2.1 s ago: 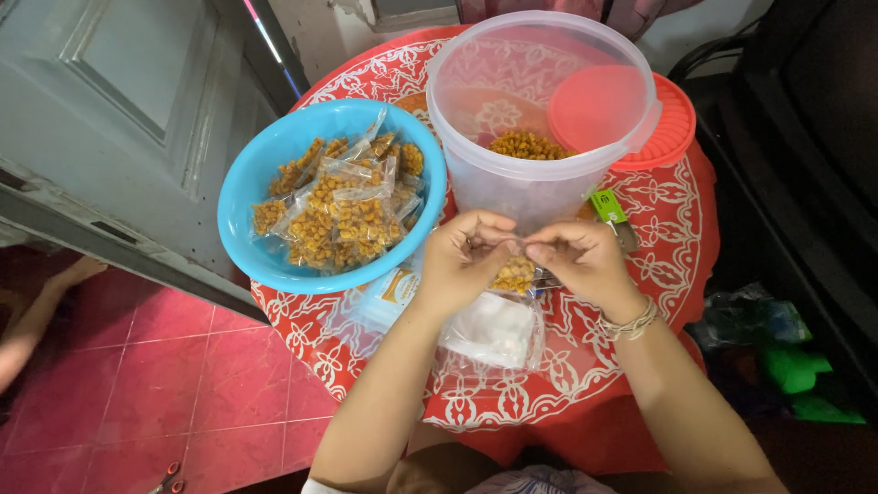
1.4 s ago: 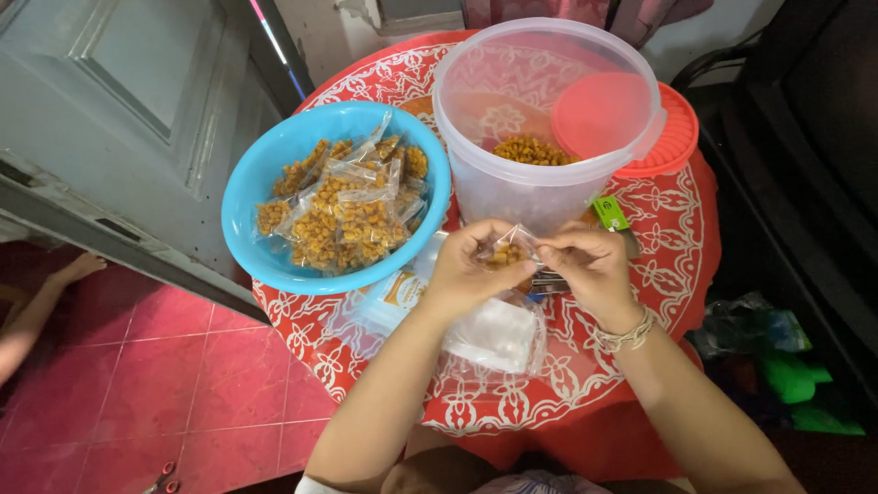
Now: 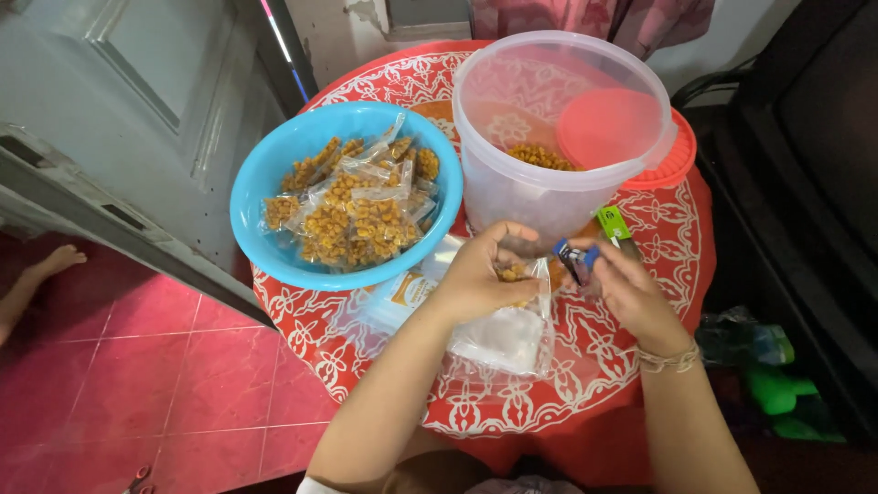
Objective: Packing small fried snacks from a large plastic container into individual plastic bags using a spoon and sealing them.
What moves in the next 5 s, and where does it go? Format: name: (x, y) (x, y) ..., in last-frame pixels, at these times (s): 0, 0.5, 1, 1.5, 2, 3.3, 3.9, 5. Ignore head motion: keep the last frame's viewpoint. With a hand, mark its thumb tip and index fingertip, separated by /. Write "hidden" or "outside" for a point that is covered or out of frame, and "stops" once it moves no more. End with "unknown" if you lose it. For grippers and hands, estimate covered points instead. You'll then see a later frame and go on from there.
small clear bag of fried snacks: (523, 279) (522, 273) (523, 273) (519, 265) (527, 249) (537, 268) (540, 257) (553, 252)
blue and silver stapler: (575, 261) (556, 282) (547, 284) (580, 267) (603, 267) (561, 289) (543, 286) (543, 286)
left hand: (541, 292)/(536, 241) (540, 298)/(535, 253) (543, 306)/(538, 256) (536, 273)/(534, 242) (548, 272)/(538, 235) (552, 262)/(548, 248) (537, 248)/(534, 231) (566, 275)/(544, 248)
right hand: (596, 262)/(573, 238) (574, 250)/(550, 268) (556, 253)/(555, 284) (563, 267)/(553, 265) (547, 261)/(563, 279) (579, 254)/(567, 285) (572, 246)/(557, 250) (581, 244)/(578, 273)

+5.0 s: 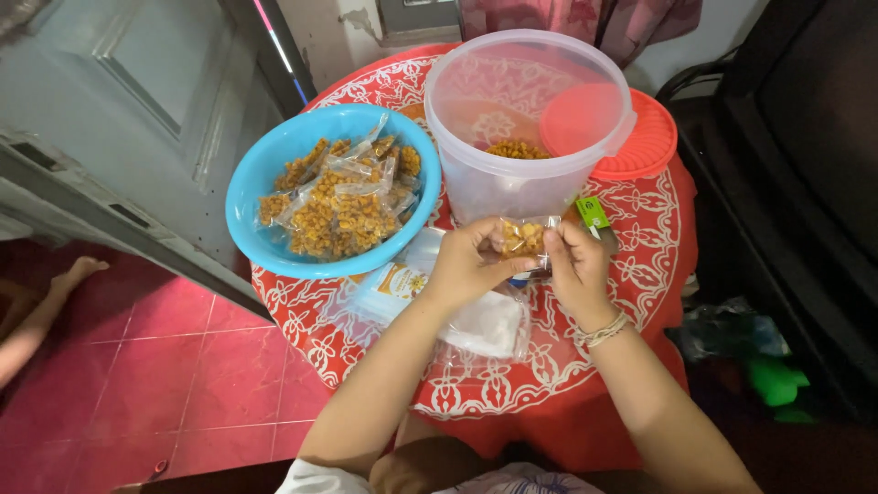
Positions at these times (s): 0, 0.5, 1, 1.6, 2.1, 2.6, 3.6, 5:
small clear bag of fried snacks: (524, 239) (529, 236) (379, 229) hidden hidden hidden hidden hidden
left hand: (534, 260)/(516, 235) (533, 245)/(526, 225) (406, 208)/(410, 204) (353, 222)/(353, 196) (373, 200)/(353, 157) (377, 199)/(352, 161) (395, 204)/(356, 143) (388, 200)/(355, 164)
right hand: (552, 231)/(551, 259) (555, 234)/(545, 256) (539, 242)/(531, 264) (537, 240)/(530, 264) (535, 246)/(532, 265) (512, 251)/(521, 271) (503, 253)/(516, 268) (514, 249)/(523, 249)

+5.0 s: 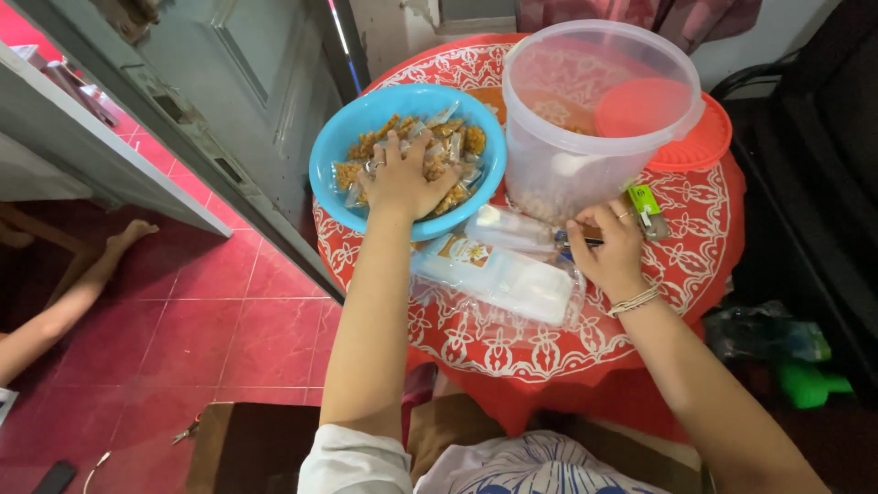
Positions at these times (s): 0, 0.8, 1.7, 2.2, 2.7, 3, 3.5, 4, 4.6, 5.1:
small clear plastic bag: hidden (530, 209) (558, 206) (588, 191) (578, 192) (582, 208) (578, 203) (574, 202) (564, 196) (542, 189)
left hand: (459, 167)/(427, 134) (530, 247)/(545, 233) (549, 202)/(563, 194) (577, 199)/(581, 179) (572, 201)/(556, 188) (579, 207)/(563, 202) (580, 204)/(580, 199) (582, 219)/(582, 205) (577, 205)/(574, 198) (566, 191)/(565, 189)
right hand: (570, 222)/(579, 222) (574, 223)/(574, 204) (571, 227)/(576, 207) (587, 220)/(588, 222) (591, 214)/(585, 213) (613, 213)/(601, 201) (576, 223)/(579, 215) (574, 221)/(578, 220) (619, 205)/(620, 195) (605, 100)/(607, 77)

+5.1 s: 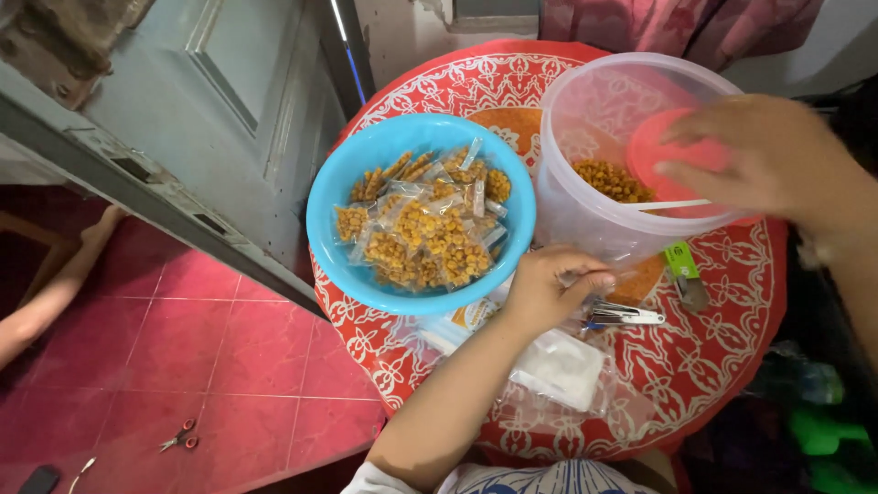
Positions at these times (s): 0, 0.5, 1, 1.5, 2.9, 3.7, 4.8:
small clear plastic bag: (593, 288) (598, 287) (607, 285) (612, 289) (613, 290) (610, 293) (584, 284)
white plastic spoon: (656, 207) (623, 189) (601, 202) (640, 163) (701, 283) (644, 285) (645, 222)
left hand: (613, 278)/(611, 274) (621, 279)/(617, 277) (626, 279)/(619, 276) (623, 290)/(624, 279) (628, 298)/(625, 287) (629, 295)/(622, 289) (601, 258)/(592, 262)
right hand: (667, 174)/(671, 143) (658, 180)/(656, 176) (615, 192)/(603, 202) (690, 152)/(660, 150) (775, 291)/(748, 275) (706, 295)/(710, 309) (654, 216)/(643, 225)

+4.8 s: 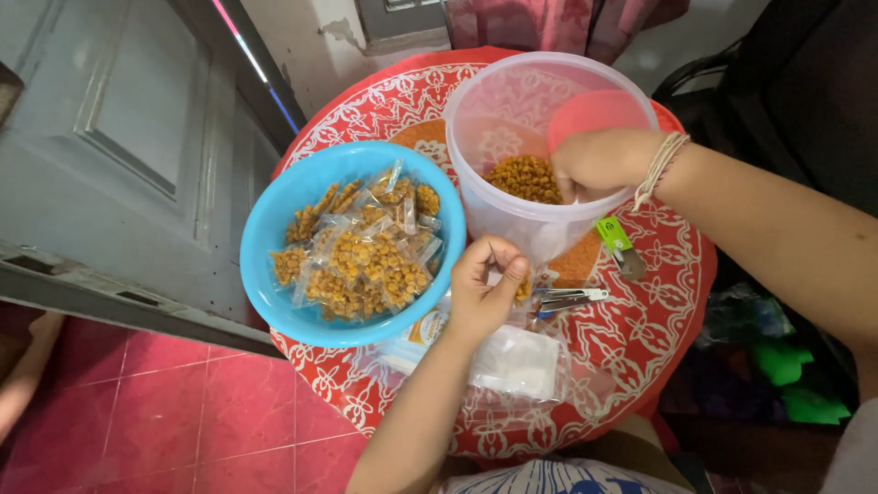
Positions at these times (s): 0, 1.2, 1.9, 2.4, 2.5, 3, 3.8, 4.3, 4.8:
small clear plastic bag: (516, 284) (516, 286) (517, 287) (517, 289) (518, 288) (523, 288) (539, 294) (558, 286) (555, 277)
white plastic spoon: (571, 210) (570, 207) (567, 205) (544, 196) (549, 186) (599, 168) (577, 266) (587, 248) (587, 250)
left hand: (526, 256)/(519, 261) (526, 257)/(519, 262) (527, 258)/(521, 263) (525, 260)/(515, 267) (526, 260)/(516, 267) (529, 263)/(519, 266) (554, 289)/(547, 283) (565, 320)/(557, 237) (560, 303)/(559, 260)
right hand: (578, 202)/(570, 212) (570, 205)/(565, 212) (578, 213)/(563, 219) (580, 175)/(561, 182) (591, 167)/(571, 175) (679, 150)/(653, 144) (628, 250)/(645, 260) (658, 219)/(649, 239) (651, 229)/(653, 244)

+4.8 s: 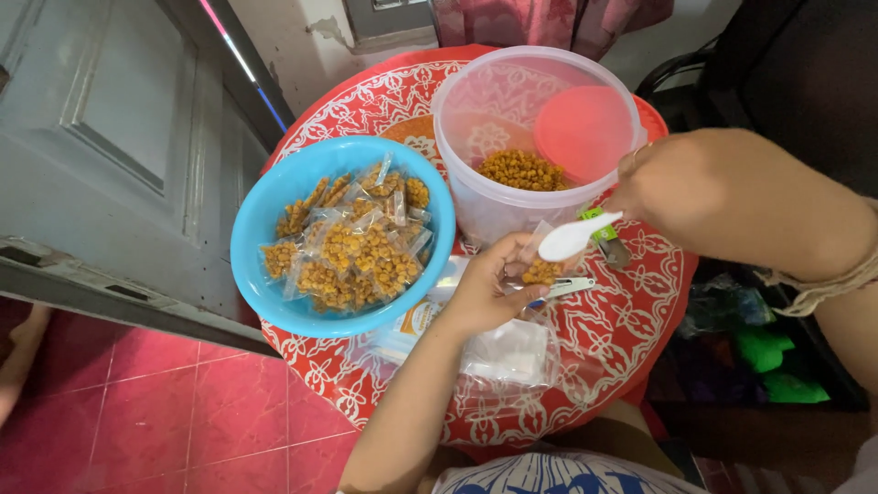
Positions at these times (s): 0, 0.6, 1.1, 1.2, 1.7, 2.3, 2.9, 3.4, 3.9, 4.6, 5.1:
small clear plastic bag: (545, 263) (540, 261) (522, 262) (520, 260) (519, 258) (522, 266) (530, 270) (544, 278) (546, 269) (543, 274) (526, 268)
white plastic spoon: (575, 235) (561, 242) (556, 149) (560, 175) (551, 203) (559, 126) (599, 206) (566, 251) (581, 227) (604, 216) (600, 157)
left hand: (550, 289)/(548, 247) (548, 283)/(548, 246) (516, 267)/(527, 244) (519, 260)/(520, 244) (514, 264)/(521, 246) (521, 274)/(532, 251) (530, 283)/(536, 249) (543, 304)/(548, 266) (544, 299)/(548, 263) (543, 299)/(554, 260) (531, 267)/(528, 262)
right hand: (635, 213)/(637, 227) (618, 230)/(613, 229) (617, 111)/(625, 129) (598, 137)/(587, 151) (573, 173)/(559, 186) (628, 111)/(611, 106) (674, 185)/(652, 176) (617, 229)/(606, 238) (653, 208)/(619, 207) (677, 192)/(653, 187) (675, 141)/(657, 129)

